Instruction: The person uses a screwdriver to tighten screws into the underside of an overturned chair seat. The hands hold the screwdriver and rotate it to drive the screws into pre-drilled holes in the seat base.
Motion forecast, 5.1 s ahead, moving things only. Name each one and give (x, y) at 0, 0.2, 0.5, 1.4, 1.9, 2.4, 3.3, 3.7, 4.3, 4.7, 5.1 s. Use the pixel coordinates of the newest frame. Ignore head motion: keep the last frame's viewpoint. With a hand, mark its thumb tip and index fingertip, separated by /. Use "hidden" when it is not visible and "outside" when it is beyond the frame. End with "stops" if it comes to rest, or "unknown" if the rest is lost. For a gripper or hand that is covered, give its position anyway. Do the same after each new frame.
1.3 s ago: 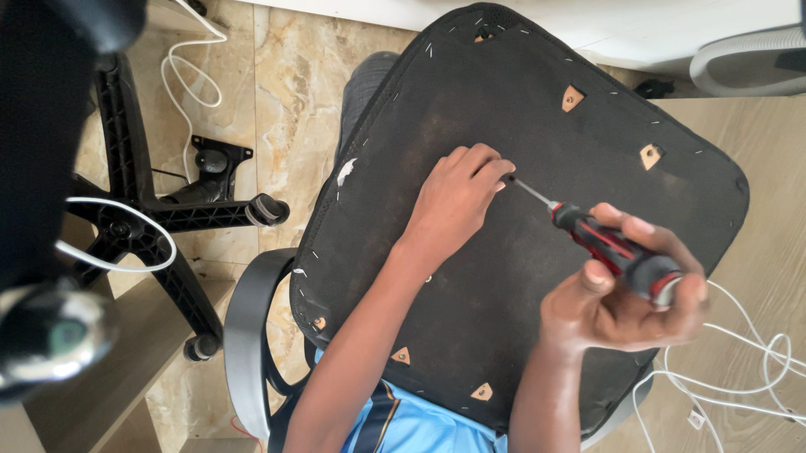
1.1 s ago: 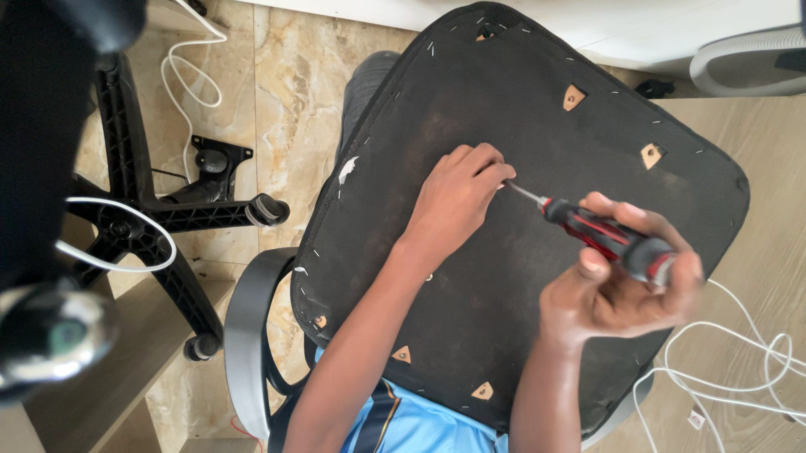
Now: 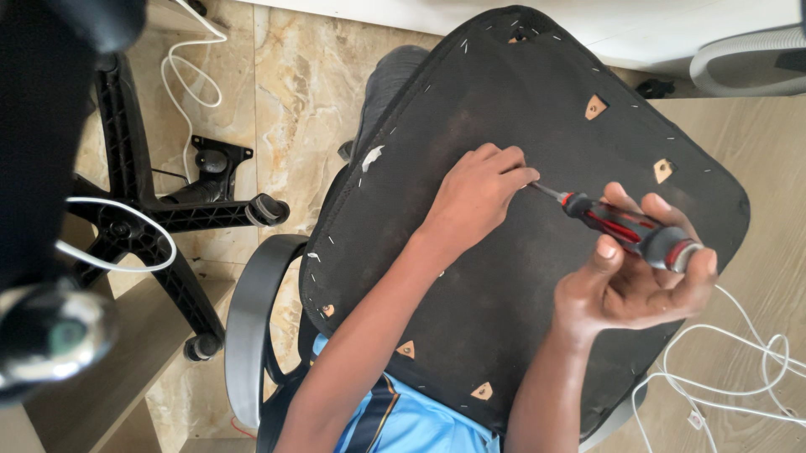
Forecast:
red and black screwdriver: (617, 224) (598, 212) (613, 215) (588, 212) (586, 206) (567, 207) (589, 196) (578, 202) (583, 199) (583, 206) (593, 201)
left hand: (516, 185)/(534, 173) (513, 181)/(530, 168) (514, 184)/(530, 163) (451, 112)/(454, 101) (449, 114)/(453, 101) (443, 116)/(445, 104) (448, 115)/(453, 103) stops
right hand: (613, 235)/(711, 245) (584, 226)/(678, 240) (596, 219)/(699, 243) (563, 202)/(666, 233) (556, 206)/(655, 227) (537, 204)/(629, 228) (563, 202)/(665, 217) (556, 204)/(649, 224) (569, 209)/(659, 215) (565, 208)/(664, 218) (574, 210)/(680, 214)

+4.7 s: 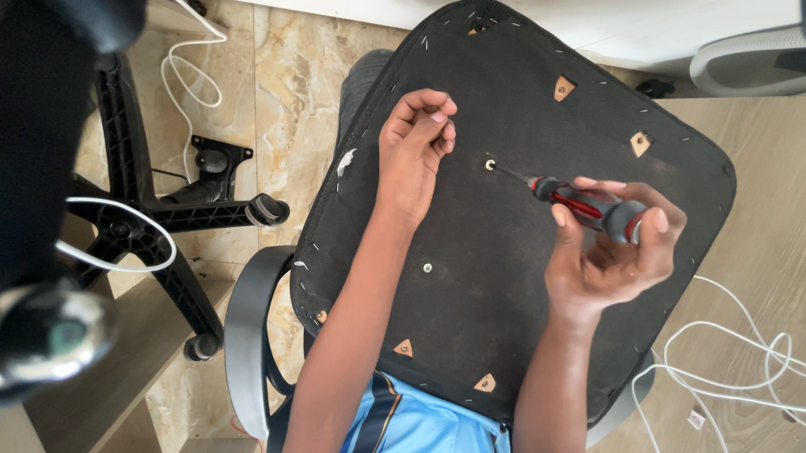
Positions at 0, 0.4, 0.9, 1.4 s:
red and black screwdriver: (577, 203) (587, 197) stops
right hand: (559, 205)/(657, 213) (568, 207)/(673, 209) (572, 204)/(673, 214) (582, 206)/(679, 208)

